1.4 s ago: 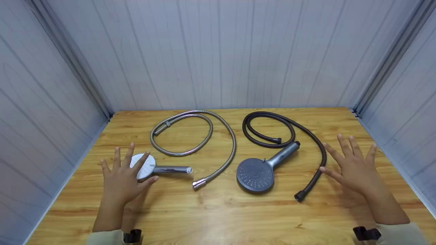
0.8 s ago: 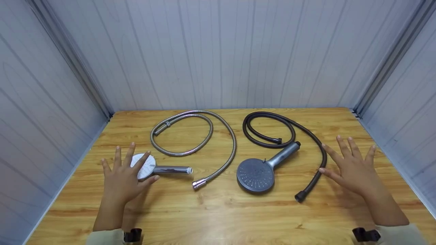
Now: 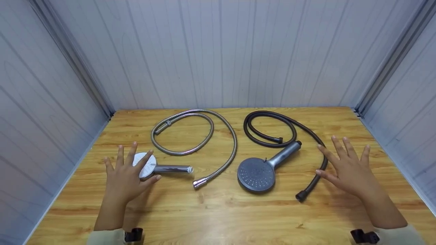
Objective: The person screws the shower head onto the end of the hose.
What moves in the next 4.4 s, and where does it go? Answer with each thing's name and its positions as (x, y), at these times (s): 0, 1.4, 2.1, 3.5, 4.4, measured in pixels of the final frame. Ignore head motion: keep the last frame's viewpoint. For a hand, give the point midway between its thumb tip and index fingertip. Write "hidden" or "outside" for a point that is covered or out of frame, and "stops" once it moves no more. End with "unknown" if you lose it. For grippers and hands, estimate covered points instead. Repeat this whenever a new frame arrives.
left hand: (155, 162) (158, 167) (158, 169) stops
right hand: (315, 157) (304, 162) (299, 164) (279, 171) (263, 174)

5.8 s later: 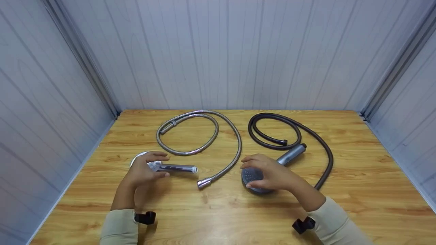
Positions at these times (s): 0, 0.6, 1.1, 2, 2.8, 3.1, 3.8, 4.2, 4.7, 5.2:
chrome shower head with white face: (165, 167) (165, 167) (165, 167) (167, 165) (167, 165) (168, 168) (168, 170) (169, 172) (172, 172) (174, 174)
left hand: (167, 165) (169, 165) (170, 166) (172, 164) (173, 163) (175, 165) (176, 167) (177, 168) (181, 168) (184, 171)
right hand: (242, 176) (230, 178) (219, 181) (205, 180) (202, 183) (203, 178) (205, 171) (208, 169) (211, 165) (214, 164)

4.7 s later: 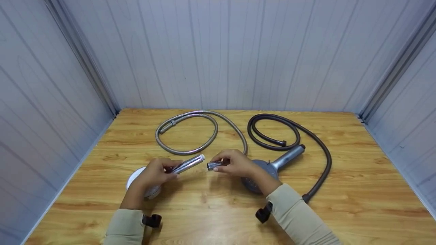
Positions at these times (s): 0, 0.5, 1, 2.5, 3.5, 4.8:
chrome shower head with white face: (172, 171) (174, 173) (175, 174) (179, 175) stops
left hand: (180, 168) (183, 171) (184, 172) (189, 174) stops
right hand: (210, 165) (214, 164) (215, 162) (215, 165) (216, 162) (219, 162)

